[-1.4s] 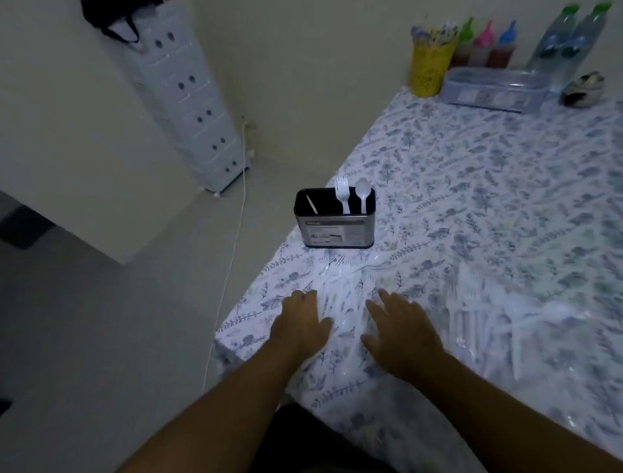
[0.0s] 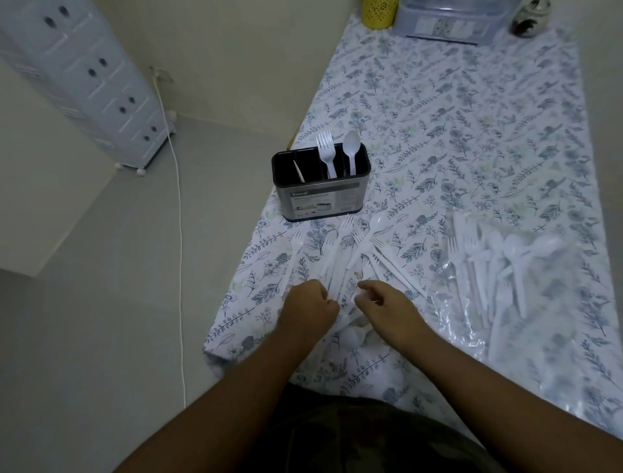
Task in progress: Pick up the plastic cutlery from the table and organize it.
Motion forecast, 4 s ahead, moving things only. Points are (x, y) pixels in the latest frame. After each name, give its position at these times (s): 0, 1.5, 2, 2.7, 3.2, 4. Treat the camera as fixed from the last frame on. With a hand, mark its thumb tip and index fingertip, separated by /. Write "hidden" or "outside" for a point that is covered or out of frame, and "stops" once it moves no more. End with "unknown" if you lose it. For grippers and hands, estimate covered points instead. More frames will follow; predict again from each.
bunch of white plastic knives: hidden (381, 313) (388, 299) (380, 299) (409, 301) (433, 316)
left hand: (332, 298)/(327, 299) (352, 315)/(335, 316) (340, 296)/(330, 292) (369, 322)/(357, 333) (296, 297)/(297, 299) (377, 303)/(379, 271)
right hand: (357, 295)/(357, 283) (368, 298)/(360, 302) (378, 296)/(371, 299) (358, 297)/(351, 302) (391, 303)/(391, 308) (412, 304)/(412, 314)

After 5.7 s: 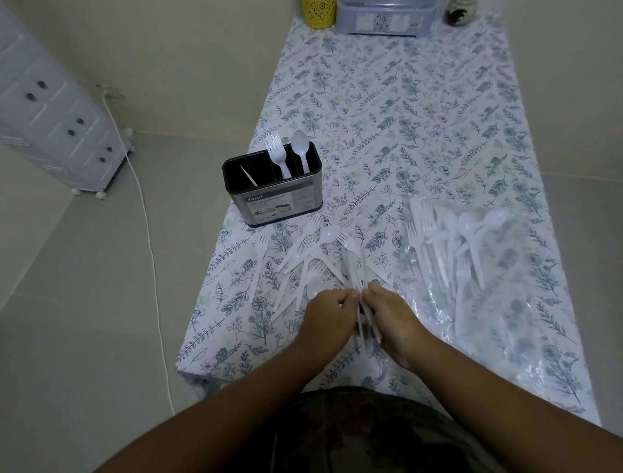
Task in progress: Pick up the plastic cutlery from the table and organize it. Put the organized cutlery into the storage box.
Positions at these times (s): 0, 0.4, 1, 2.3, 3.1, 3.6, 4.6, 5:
bunch of white plastic knives: (362, 297) (364, 300) (369, 273) (240, 83) (256, 156) stops
bunch of white plastic forks: (307, 263) (307, 263) (307, 263) (307, 263) (307, 263) (307, 263) (375, 277) (370, 296)
left hand: (355, 289)/(363, 311) (358, 299)/(364, 292) (360, 286)/(363, 278) (232, 104)/(238, 100) (227, 179)/(232, 196) (254, 281)/(259, 286) (344, 284)/(339, 292) (317, 287)/(313, 290)
right hand: (365, 292)/(351, 299) (361, 303)/(354, 300) (373, 291)/(369, 298) (239, 109)/(240, 110) (287, 169)/(286, 173) (317, 278)/(319, 291) (370, 271)/(361, 281) (358, 287)/(353, 294)

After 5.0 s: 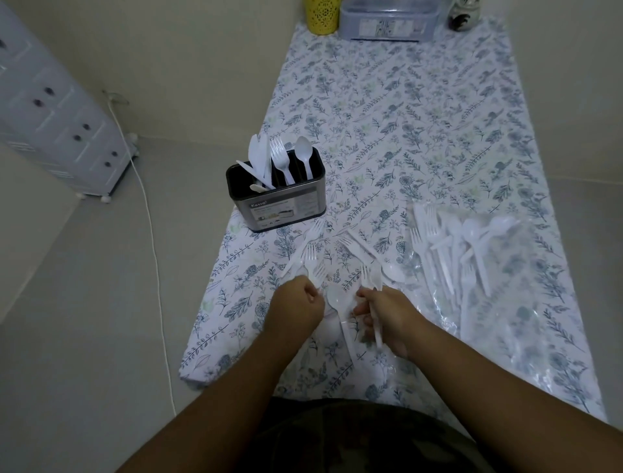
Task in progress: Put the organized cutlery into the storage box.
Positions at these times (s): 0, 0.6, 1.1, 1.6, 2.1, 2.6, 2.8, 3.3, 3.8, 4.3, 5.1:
bunch of white plastic forks: (374, 302) (355, 292) (357, 285) (347, 283) (344, 295) (347, 312) (353, 313) (366, 304) (376, 301) (407, 292) (377, 285)
left hand: (321, 293)/(317, 296) (345, 299)/(343, 304) (345, 295)/(344, 308) (337, 279)/(343, 286) (338, 284)/(333, 277) (327, 302)/(338, 294) (312, 301)/(318, 292) (304, 299)/(303, 290) (362, 291)/(371, 285) (354, 246)/(355, 250) (378, 271)/(372, 278)
right hand: (361, 294)/(357, 300) (353, 287)/(343, 295) (352, 295)/(357, 302) (347, 290)/(348, 274) (344, 295)/(329, 292) (344, 311)/(340, 317) (349, 312)/(342, 319) (363, 301)/(352, 308) (371, 293)/(359, 293) (406, 297)/(412, 308) (375, 290)/(392, 304)

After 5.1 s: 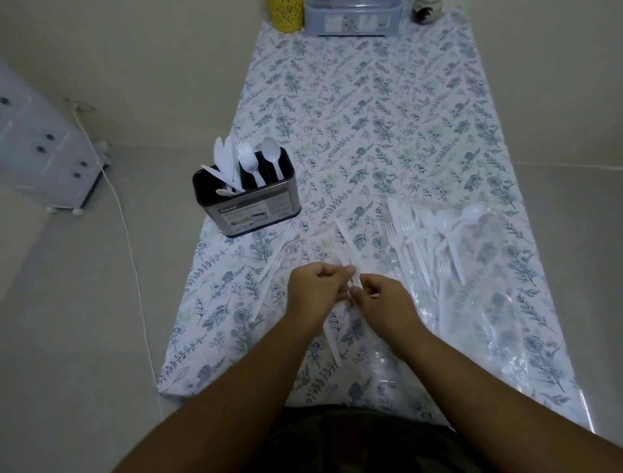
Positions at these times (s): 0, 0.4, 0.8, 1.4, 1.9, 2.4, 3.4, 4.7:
bunch of white plastic forks: (354, 283) (339, 303) (343, 287) (332, 290) (351, 300) (341, 299) (301, 234) (250, 162)
bunch of white plastic spoons: (331, 341) (331, 341) (331, 341) (331, 341) (331, 341) (331, 341) (331, 341) (312, 302)
left hand: (353, 269)/(347, 276) (274, 259)/(269, 253) (275, 268)/(273, 260) (303, 292)/(306, 293) (290, 289)/(291, 281) (331, 292)/(337, 283) (297, 238)/(290, 218) (317, 336)/(302, 326)
right hand: (352, 289)/(368, 301) (328, 304)/(329, 305) (332, 284)/(331, 283) (319, 291)/(320, 284) (342, 296)/(339, 294) (334, 290)/(328, 288) (301, 241)/(291, 240) (315, 325)/(325, 309)

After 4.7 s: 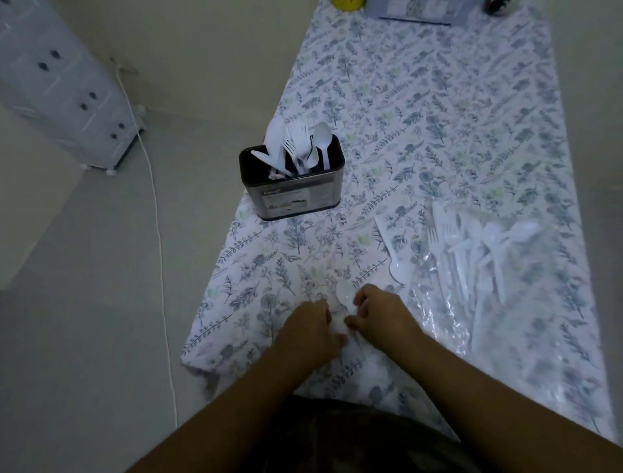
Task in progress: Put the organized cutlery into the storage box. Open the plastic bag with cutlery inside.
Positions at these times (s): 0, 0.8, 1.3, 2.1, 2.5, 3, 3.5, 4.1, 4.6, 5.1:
bunch of white plastic spoons: (349, 300) (387, 290) (437, 306) (372, 290) (368, 266) (356, 257) (334, 113) (329, 136) (327, 145) (327, 145)
clear plastic bag of cutlery: (492, 295) (492, 295) (492, 295) (492, 295) (492, 295) (492, 295) (492, 295) (492, 295) (486, 299) (484, 281)
left hand: (345, 334)/(329, 320) (371, 261)/(379, 277) (393, 258)/(390, 255) (366, 283)/(367, 275) (358, 278)/(359, 257) (357, 266)/(351, 252) (333, 112)/(330, 97) (323, 127)/(322, 117) (442, 354)/(452, 329) (394, 307)/(409, 295)
right hand: (344, 322)/(356, 307) (393, 303)/(386, 290) (448, 320)/(442, 313) (371, 287)/(372, 279) (363, 279)/(363, 273) (365, 261)/(360, 256) (343, 119)/(347, 105) (347, 140)/(348, 139) (457, 323)/(448, 323) (430, 365)/(431, 359)

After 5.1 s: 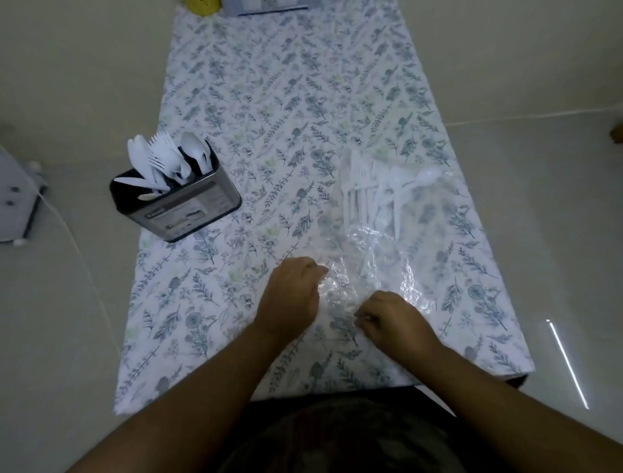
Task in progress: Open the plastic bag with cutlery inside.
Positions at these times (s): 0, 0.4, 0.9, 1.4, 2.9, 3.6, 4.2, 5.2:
clear plastic bag of cutlery: (387, 234) (372, 237) (370, 238) (367, 234) (324, 260) (329, 276) (328, 276) (353, 278)
left hand: (311, 285)/(321, 269) (310, 329)/(323, 301) (318, 346)/(325, 312) (306, 342)/(316, 313) (265, 276)/(267, 268) (277, 286)/(278, 280) (265, 305)/(267, 305) (239, 280)/(256, 285)
right hand: (357, 326)/(358, 320) (335, 305)/(335, 314) (351, 270)/(345, 272) (359, 247)/(352, 238) (373, 240)/(364, 236) (358, 274)/(348, 260) (335, 259)/(326, 257) (252, 323)/(284, 318)

